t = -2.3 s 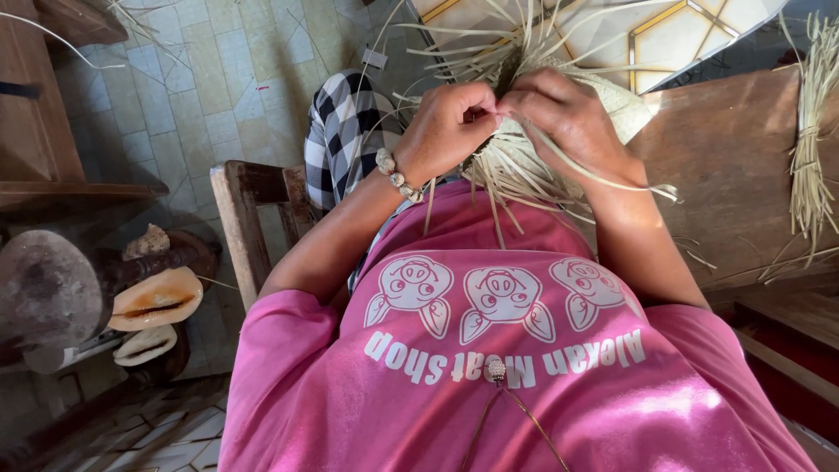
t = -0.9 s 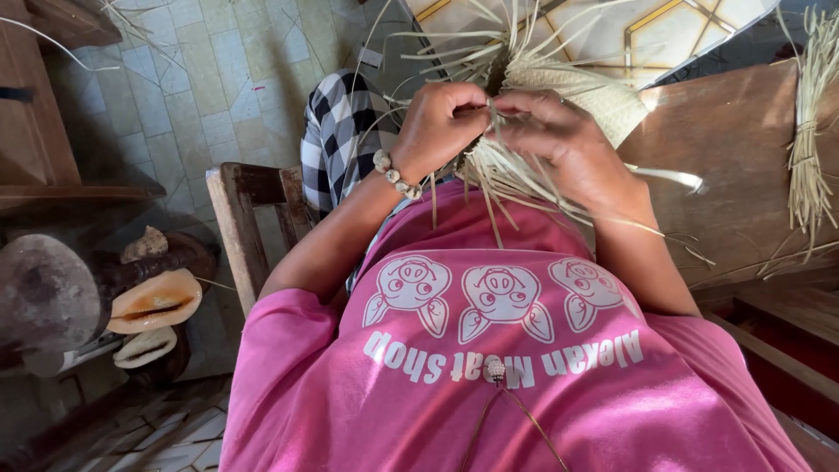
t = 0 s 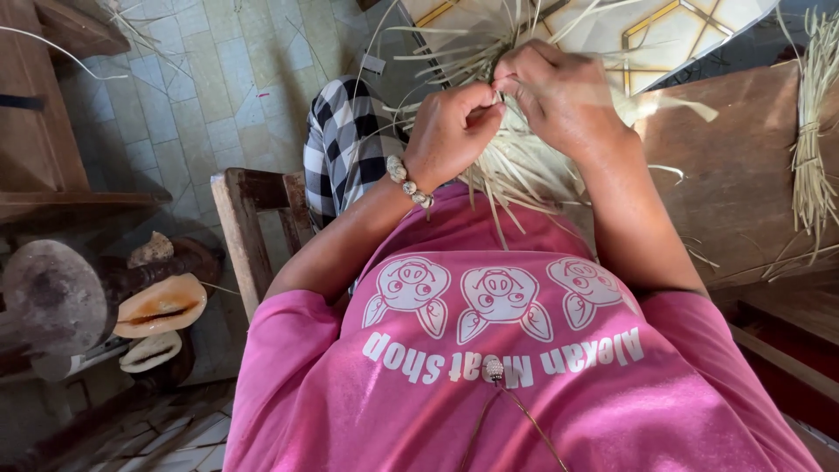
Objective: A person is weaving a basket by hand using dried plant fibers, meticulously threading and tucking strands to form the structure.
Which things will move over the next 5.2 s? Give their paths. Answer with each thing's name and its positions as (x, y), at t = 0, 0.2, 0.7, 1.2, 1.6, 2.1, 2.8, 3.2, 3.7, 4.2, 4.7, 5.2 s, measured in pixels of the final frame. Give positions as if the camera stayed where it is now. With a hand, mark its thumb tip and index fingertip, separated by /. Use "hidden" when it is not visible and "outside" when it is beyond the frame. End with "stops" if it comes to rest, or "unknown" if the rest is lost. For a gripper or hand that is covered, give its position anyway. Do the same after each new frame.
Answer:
partly woven straw basket: (540, 125) (539, 124) (551, 107) (556, 106) (548, 115) (548, 116) (568, 122) (558, 123) (566, 114) (566, 117) (539, 127) (535, 128)
left hand: (497, 112)/(485, 120) (494, 111)/(485, 125) (492, 106)/(491, 104) (504, 108)/(510, 101) (507, 112)/(530, 110) (506, 114)/(524, 115) (521, 116)/(521, 112) (458, 118)/(496, 96) (479, 20)/(503, 30) (502, 104)/(473, 96) (463, 84)/(460, 101) (498, 89)/(470, 99)
right hand: (507, 81)/(510, 75) (501, 63)/(511, 66) (531, 108)/(522, 105) (533, 109)/(529, 97) (533, 98)/(537, 102) (520, 109)/(532, 103) (463, 181)/(456, 176) (459, 201)/(443, 191) (464, 197)/(451, 195) (458, 201)/(453, 198) (520, 94)/(510, 77) (498, 87)/(495, 71)

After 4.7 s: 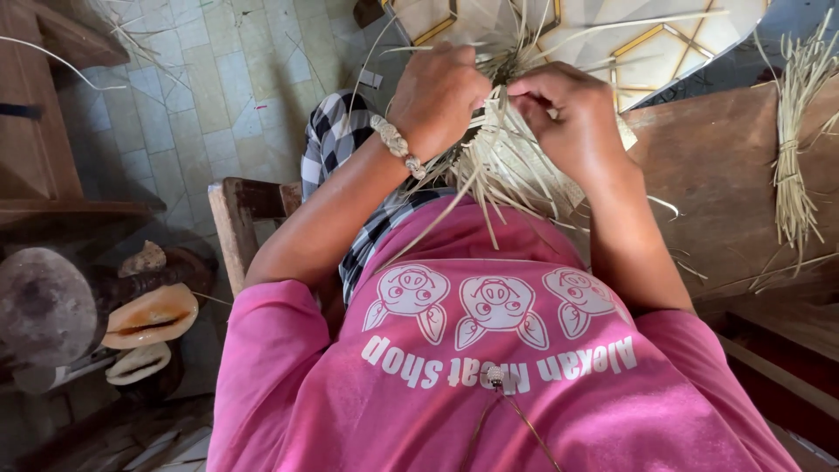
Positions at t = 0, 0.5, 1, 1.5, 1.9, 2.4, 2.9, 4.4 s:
left hand: (467, 94)/(464, 111) (501, 101)/(473, 109) (478, 122)/(479, 124) (470, 118)/(476, 122) (478, 118)/(473, 122) (479, 117)/(471, 119) (472, 111)/(476, 105) (472, 114)/(472, 115)
right hand: (523, 105)/(514, 89) (501, 98)/(500, 83) (501, 93)/(509, 95) (498, 148)/(492, 144) (506, 133)/(494, 119) (498, 91)/(497, 85) (494, 100)/(495, 89) (502, 137)/(505, 127)

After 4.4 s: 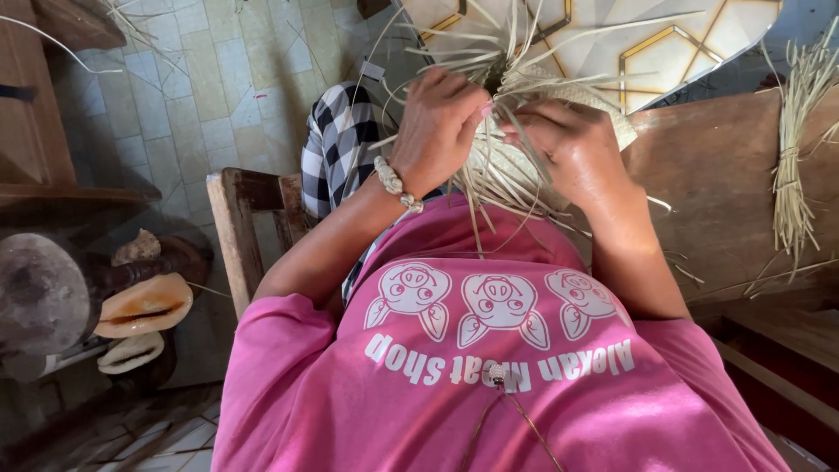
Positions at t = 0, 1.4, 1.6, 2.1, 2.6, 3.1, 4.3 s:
partly woven straw basket: (540, 134) (554, 129) (559, 128) (564, 137) (557, 139) (556, 142) (549, 144)
left hand: (479, 111)/(479, 112) (514, 112)/(514, 106) (528, 124)/(528, 117) (537, 136)/(539, 127) (530, 123)/(529, 123) (520, 152)/(503, 84) (512, 110)/(510, 110)
right hand: (509, 135)/(512, 125) (536, 118)/(543, 119) (579, 94)/(569, 135) (556, 99)/(563, 113) (560, 86)/(563, 81) (537, 127)/(517, 112) (546, 130)/(543, 107)

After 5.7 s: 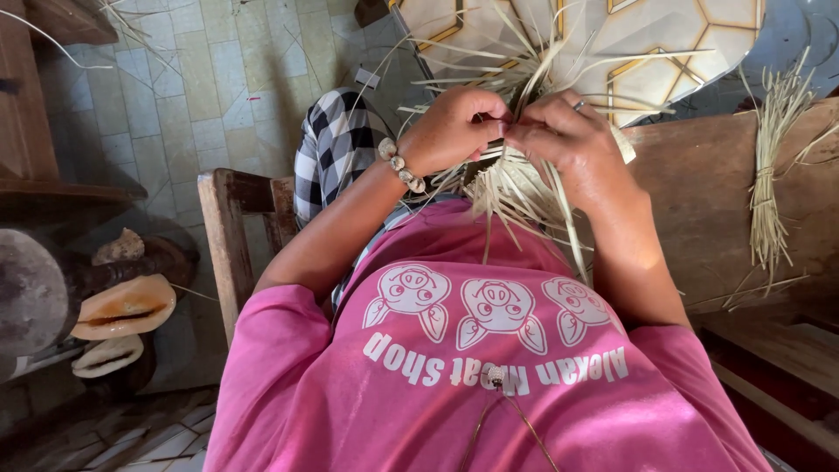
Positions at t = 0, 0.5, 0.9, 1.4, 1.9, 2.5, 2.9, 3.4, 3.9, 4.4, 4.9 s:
partly woven straw basket: (537, 155) (536, 159) (538, 159) (537, 159) (540, 161) (538, 158) (544, 146) (538, 157) (548, 144) (553, 147) (557, 148)
left hand: (497, 133)/(493, 136) (497, 130)/(494, 129) (500, 135)/(491, 139) (497, 131)/(496, 134) (497, 142)/(491, 142) (491, 141)/(481, 142) (493, 128)/(489, 141) (486, 130)/(496, 135) (481, 126)/(492, 125) (478, 123)/(489, 127) (496, 135)/(499, 134)
right hand: (513, 149)/(505, 128) (518, 123)/(517, 119) (517, 113)/(522, 109) (524, 131)/(516, 118) (524, 122)/(523, 115) (524, 117)/(525, 113) (526, 161)/(504, 171) (547, 130)/(524, 126) (548, 157)/(506, 160) (493, 209)/(472, 203) (524, 219)/(516, 207)

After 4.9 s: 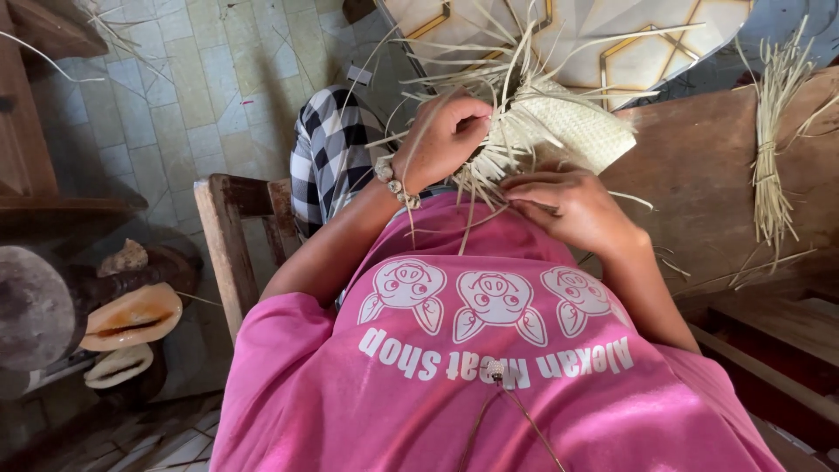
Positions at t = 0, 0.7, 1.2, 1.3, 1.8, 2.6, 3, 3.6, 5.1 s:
partly woven straw basket: (548, 134) (536, 134) (542, 136) (545, 137) (540, 146) (536, 144) (540, 140) (537, 142) (532, 152)
left hand: (485, 124)/(488, 123) (483, 122)/(487, 114) (480, 129)/(482, 124) (480, 132)/(484, 126) (496, 140)/(501, 131) (493, 139)/(503, 130) (493, 129)/(497, 125) stops
right hand: (519, 208)/(510, 196) (600, 136)/(612, 126) (772, 176)/(782, 190) (631, 186)/(642, 174) (539, 126)/(526, 119) (508, 142)/(526, 121) (500, 154)/(497, 150) (495, 157)/(516, 121) (516, 121)/(521, 97)

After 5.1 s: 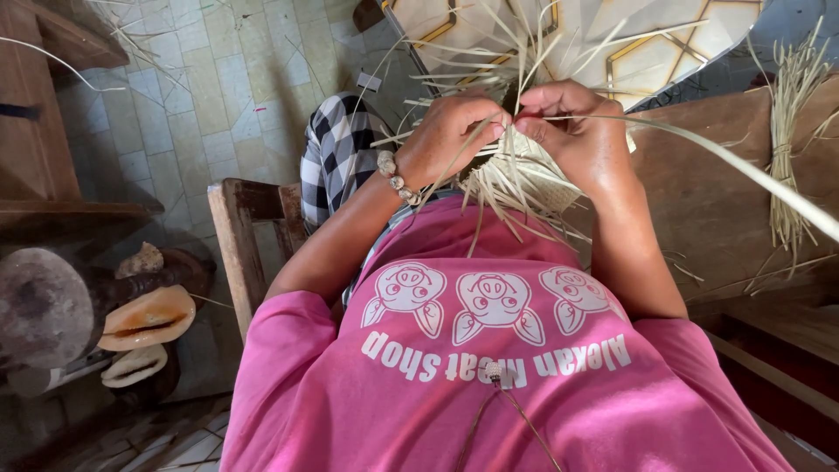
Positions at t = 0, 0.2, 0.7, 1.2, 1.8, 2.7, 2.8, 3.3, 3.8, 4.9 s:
partly woven straw basket: (537, 155) (538, 156) (539, 152) (538, 151) (547, 142) (549, 147) (550, 152) (553, 154) (586, 122) (535, 145)
left hand: (498, 129)/(500, 128) (501, 132)/(491, 132) (498, 132)/(491, 133) (497, 126)/(487, 130) (497, 124)/(498, 116) (515, 130)/(513, 122) (519, 130)/(518, 126) (525, 136)/(524, 130) (522, 136)/(521, 118) (476, 125)/(483, 119)
right hand: (520, 124)/(526, 100) (515, 132)/(521, 121) (521, 105)/(526, 102) (517, 115)/(518, 118) (528, 141)/(519, 130) (561, 113)/(550, 131) (572, 106)/(560, 111) (542, 119)/(551, 127) (509, 139)/(497, 143) (555, 144)/(527, 132)

